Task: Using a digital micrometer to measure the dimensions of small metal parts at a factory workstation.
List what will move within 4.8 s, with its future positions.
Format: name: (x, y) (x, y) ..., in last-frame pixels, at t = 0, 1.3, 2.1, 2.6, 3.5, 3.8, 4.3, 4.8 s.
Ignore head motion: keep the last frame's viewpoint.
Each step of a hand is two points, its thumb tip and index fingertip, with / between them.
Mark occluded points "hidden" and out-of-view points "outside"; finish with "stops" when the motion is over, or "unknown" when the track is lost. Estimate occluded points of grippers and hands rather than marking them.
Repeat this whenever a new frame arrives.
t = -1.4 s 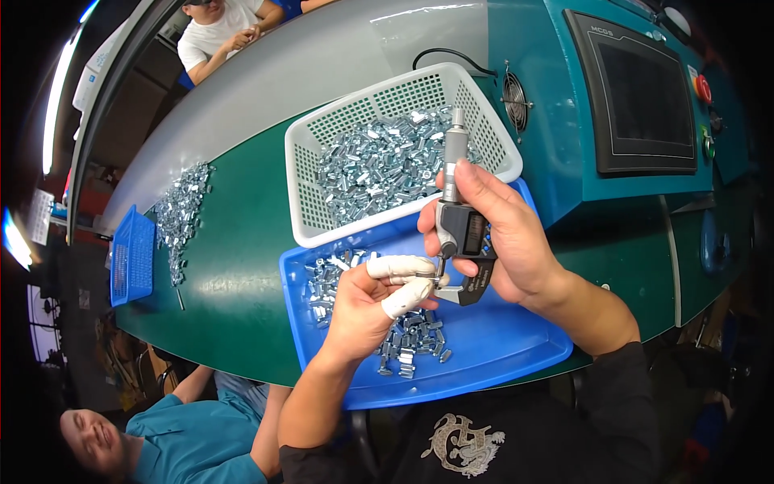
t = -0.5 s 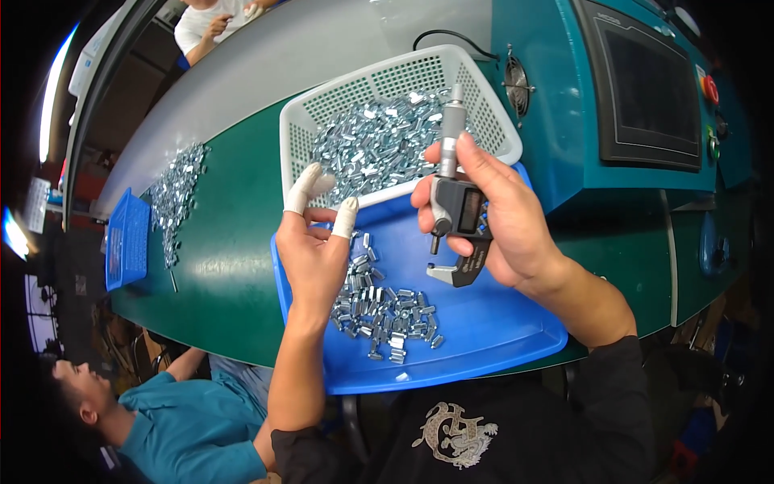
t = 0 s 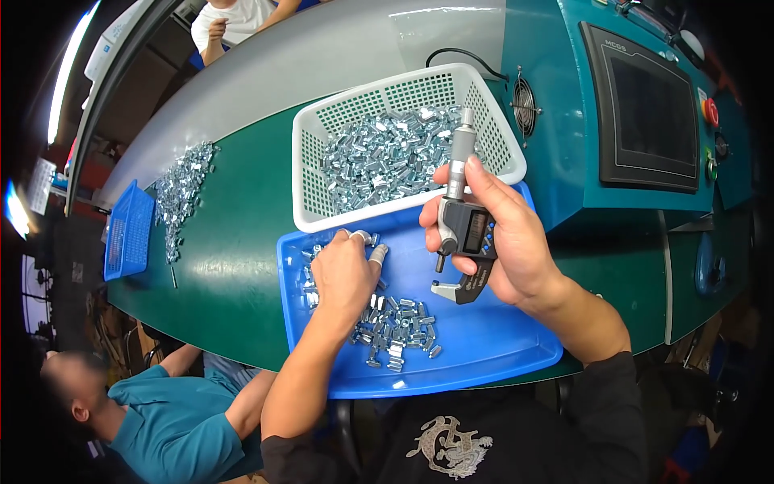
left hand: (378, 254)/(363, 244) (412, 271)/(412, 247) (413, 269)/(413, 245) (410, 262)/(411, 245) (384, 262)/(381, 249) (407, 250)/(413, 244) (413, 267)/(423, 250) (415, 266)/(424, 246)
right hand: (482, 156)/(439, 176) (494, 150)/(437, 161) (482, 152)/(444, 168) (485, 155)/(444, 173) (486, 166)/(446, 181) (492, 155)/(447, 171) (502, 155)/(450, 169) (490, 154)/(456, 173)

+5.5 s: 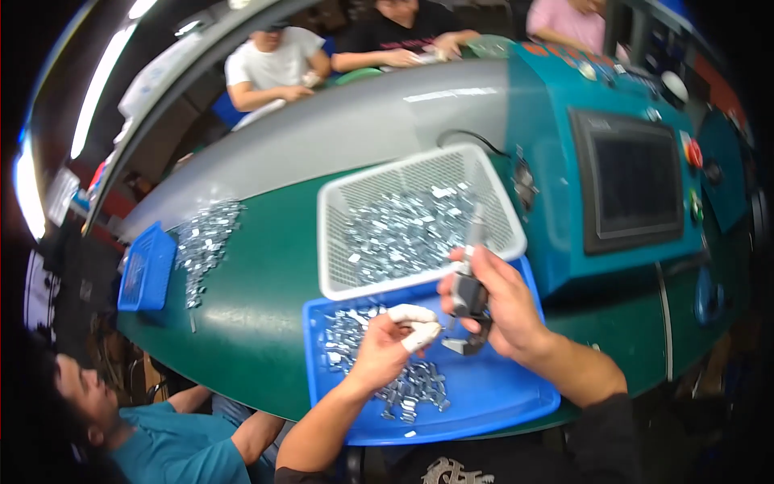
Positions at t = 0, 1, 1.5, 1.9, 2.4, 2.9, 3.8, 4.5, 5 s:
digital micrometer: (469, 294) (492, 294) (479, 286) (477, 285) (475, 287) stops
small silver metal part: hidden hidden (447, 320) (444, 321) (443, 323) (421, 293) hidden hidden hidden
left hand: (431, 324)/(433, 313) (428, 336)/(417, 333) (436, 321)/(445, 308) (434, 326)/(441, 310) (434, 330)/(440, 313) (420, 307)/(417, 287) (434, 328)/(438, 307) (437, 332)/(438, 315) unknown
right hand: (484, 244)/(456, 254) (492, 249)/(471, 254) (492, 239)/(463, 242) (495, 236)/(462, 240) (493, 234)/(466, 251) (495, 233)/(460, 248) (495, 235)/(458, 247) stops

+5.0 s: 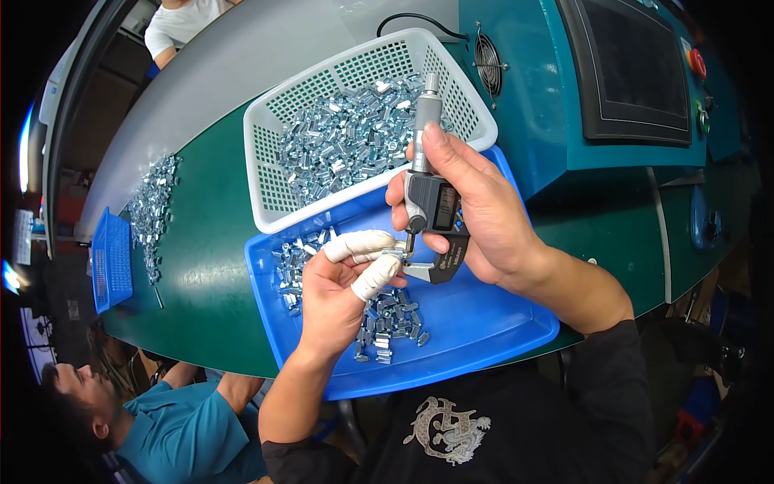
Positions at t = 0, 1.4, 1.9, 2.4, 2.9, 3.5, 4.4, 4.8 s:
digital micrometer: (429, 201) (423, 200) (435, 201) (444, 197) (431, 199) (424, 203) outside hidden
small silver metal part: hidden hidden hidden (381, 234) (401, 254) (397, 256) hidden hidden
right hand: (441, 124)/(411, 154) (441, 124)/(397, 153) (441, 127)/(399, 151) (448, 129)/(410, 148) (449, 123)/(398, 146) (435, 127)/(403, 154) unknown

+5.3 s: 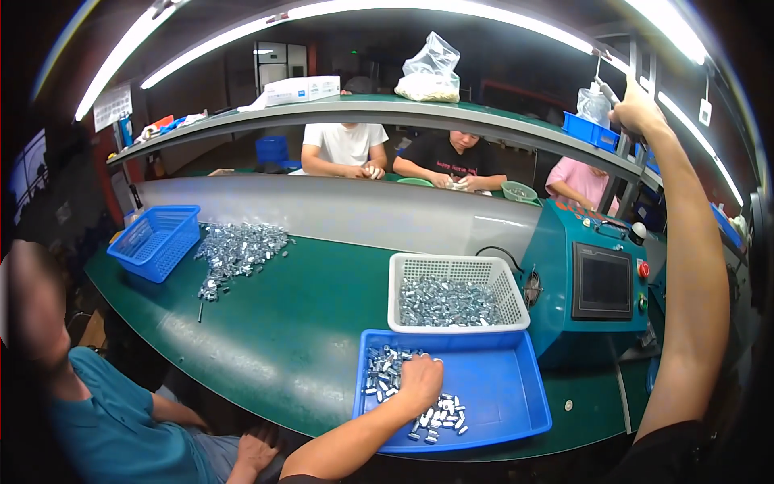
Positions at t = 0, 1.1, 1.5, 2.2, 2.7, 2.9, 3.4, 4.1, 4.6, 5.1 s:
digital micrometer: (618, 106) (675, 122) (608, 294) (524, 327) (523, 318) (537, 314) (514, 317) (511, 318) stops
left hand: (429, 375)/(429, 372) (421, 366)/(421, 365) (426, 364)/(426, 360) (437, 355)/(434, 346) (484, 343)/(482, 338) (495, 339)/(498, 331) (484, 349)/(485, 340) (480, 351)/(481, 340) stops
right hand: (615, 115)/(626, 80) (667, 121)/(677, 93) (608, 270)/(599, 231) (522, 300)/(512, 286) (525, 289)/(514, 278) (543, 288)/(530, 277) (528, 286)/(505, 284) (524, 286)/(505, 296) stops

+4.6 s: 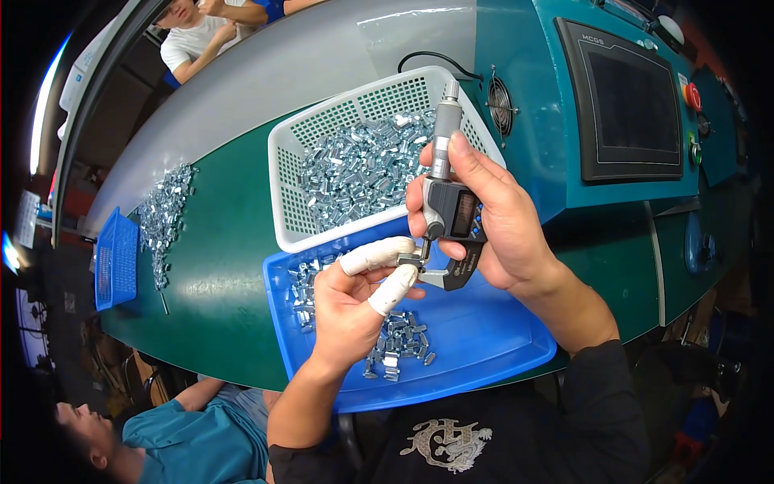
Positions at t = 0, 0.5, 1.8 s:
left hand: (407, 277)/(408, 243) (408, 274)/(406, 247) (368, 217)/(342, 186)

